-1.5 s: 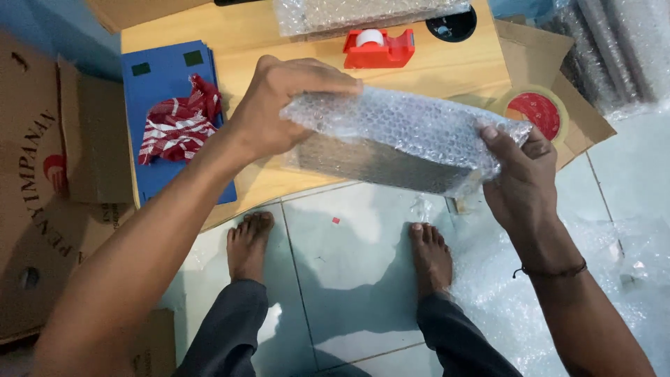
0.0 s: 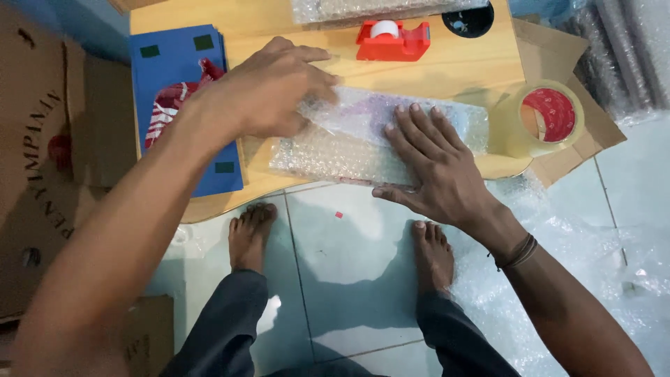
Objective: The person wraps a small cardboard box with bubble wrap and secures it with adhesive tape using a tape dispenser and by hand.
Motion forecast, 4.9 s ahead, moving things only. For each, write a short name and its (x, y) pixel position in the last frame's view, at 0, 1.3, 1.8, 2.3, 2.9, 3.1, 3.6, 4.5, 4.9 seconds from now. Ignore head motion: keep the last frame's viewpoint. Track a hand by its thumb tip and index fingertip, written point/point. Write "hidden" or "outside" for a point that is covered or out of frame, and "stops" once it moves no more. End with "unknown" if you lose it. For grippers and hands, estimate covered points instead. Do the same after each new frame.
red tape dispenser: (393, 41) (401, 40) (419, 55) (426, 89) (417, 98) (418, 100) (427, 103) (435, 104) (437, 108)
left hand: (288, 119)/(331, 100) (391, 57)/outside (403, 75)/(412, 31) (408, 117)/(427, 51) (397, 116)/(430, 68) (398, 117)/(431, 72) (393, 111)/(431, 75) (410, 114)/(431, 76) (414, 120)/(432, 80)
right hand: (376, 195)/(387, 125) (378, 197)/(389, 128) (379, 200)/(391, 130) (378, 197)/(392, 139) (440, 110)/(446, 108) (443, 107)/(446, 113) (479, 117)/(471, 134) (478, 122)/(478, 137) (473, 120)/(470, 135)

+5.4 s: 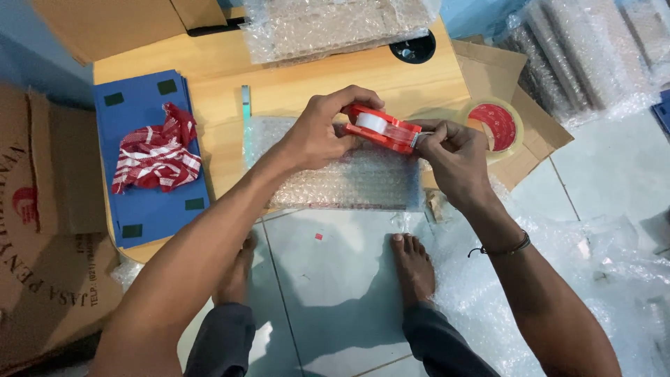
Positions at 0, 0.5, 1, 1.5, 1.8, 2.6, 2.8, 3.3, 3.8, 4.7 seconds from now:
red tape dispenser: (382, 129) (365, 95) (358, 82) (352, 86) stops
left hand: (377, 141)/(380, 104) (363, 123)/(354, 78) (348, 108)/(349, 67) (393, 138)/(371, 119) (373, 129)/(364, 131) (340, 175)/(337, 167) (338, 172)/(338, 168) (332, 158)/(338, 164) (339, 169)/(330, 144) (334, 175)/(327, 153)
right hand: (425, 135)/(431, 150) (410, 157)/(414, 139) (373, 183)/(384, 144) (371, 181)/(380, 142) (374, 179)/(378, 137) (356, 179)/(361, 171) (363, 185)/(364, 177) (347, 187)/(358, 178) (346, 187)/(358, 178) (349, 195)/(357, 176)

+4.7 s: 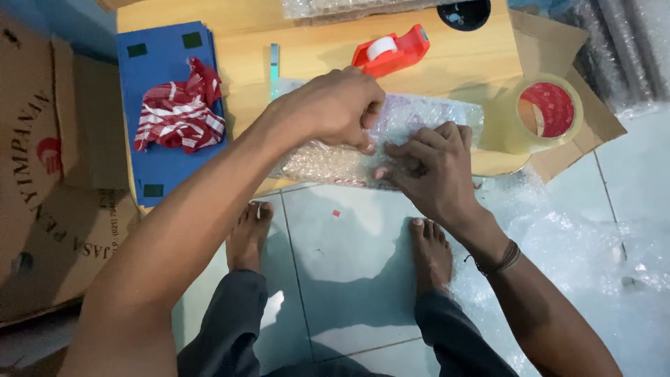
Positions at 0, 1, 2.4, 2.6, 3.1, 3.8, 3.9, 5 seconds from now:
left hand: (362, 152)/(357, 128) (346, 146)/(353, 135) (409, 169)/(438, 154) (402, 169)/(436, 155) (414, 176)/(433, 157) (412, 181)/(430, 158) (412, 181)/(430, 158) (419, 188)/(423, 172)
right hand: (377, 176)/(388, 156) (445, 162)/(453, 148) (448, 164)/(463, 156) (444, 168)/(459, 152) (450, 169)/(463, 166) (451, 176)/(456, 178) (452, 180)/(452, 178) (429, 203)/(429, 175)

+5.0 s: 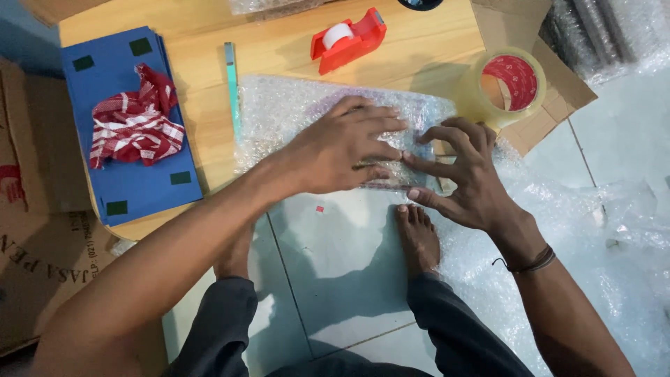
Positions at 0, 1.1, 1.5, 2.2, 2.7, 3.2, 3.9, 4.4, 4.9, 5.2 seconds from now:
bubble-wrapped cardboard box: (341, 134) (347, 135) (348, 133) (347, 127) (349, 128) (335, 128) (330, 127) (334, 126) (329, 123) (327, 123)
left hand: (391, 178)/(395, 160) (333, 205)/(338, 92) (298, 196)/(311, 114) (287, 166)/(286, 137) (273, 133)/(287, 132) (276, 119)/(283, 115) (267, 131)/(284, 112) (261, 135)/(281, 116) (259, 142)/(279, 142) (260, 141)/(278, 144)
right hand: (404, 192)/(403, 163) (409, 191)/(415, 156) (409, 190)/(410, 153) (381, 188)/(366, 134) (376, 188)/(364, 135) (298, 143)/(298, 117) (296, 134)/(305, 132) (293, 146)/(304, 149) (295, 147)/(304, 155) (292, 148)/(309, 152)

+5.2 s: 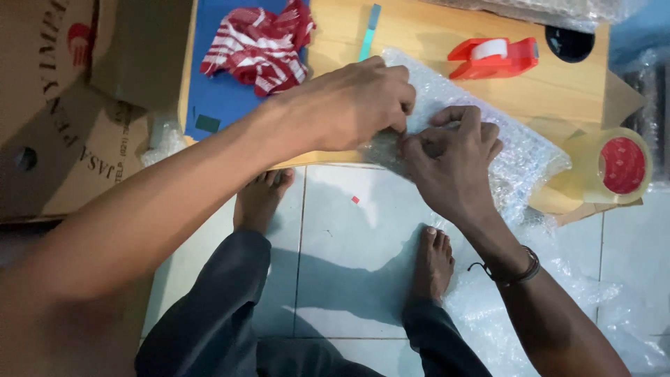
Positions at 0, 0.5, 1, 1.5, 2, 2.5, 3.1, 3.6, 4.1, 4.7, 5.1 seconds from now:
bubble-wrapped cardboard box: (455, 136) (457, 136) (464, 141) (460, 144) (454, 150) (458, 150) (462, 152) (462, 149) (451, 150) (457, 153) (450, 149)
left hand: (380, 125)/(394, 135) (382, 132)/(392, 136) (395, 174)/(402, 148) (385, 169)/(411, 150) (401, 179)/(421, 163) (392, 172)/(430, 153) (408, 178)/(411, 182) (419, 175)/(413, 177) (430, 199)/(486, 161) (393, 198)/(417, 112) (402, 201)/(482, 142)
right hand: (403, 144)/(410, 153) (399, 166)/(433, 144) (451, 140)/(462, 137) (395, 189)/(462, 125) (456, 194)/(482, 147) (453, 194)/(484, 150) (449, 202)/(481, 154) (438, 196)/(475, 139) (460, 201)/(498, 147) (463, 226)/(547, 166) (441, 218)/(488, 157)

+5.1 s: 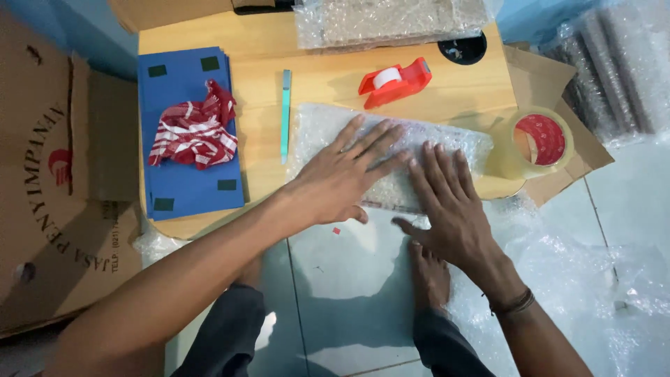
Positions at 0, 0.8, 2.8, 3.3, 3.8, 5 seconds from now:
bubble-wrapped cardboard box: (382, 161) (376, 161) outside hidden hidden hidden
clear bubble wrap sheet: hidden hidden hidden (520, 306) (520, 306) (652, 291)
left hand: (359, 218)/(403, 148) (328, 178)/(358, 145) outside (603, 277)/(608, 262) (499, 277)/(506, 246) outside
right hand: (397, 223)/(413, 159) (444, 200)/(443, 182) (445, 230)/(449, 207) (638, 309)/(647, 302) (520, 310)/(533, 312) (639, 353)/(630, 353)

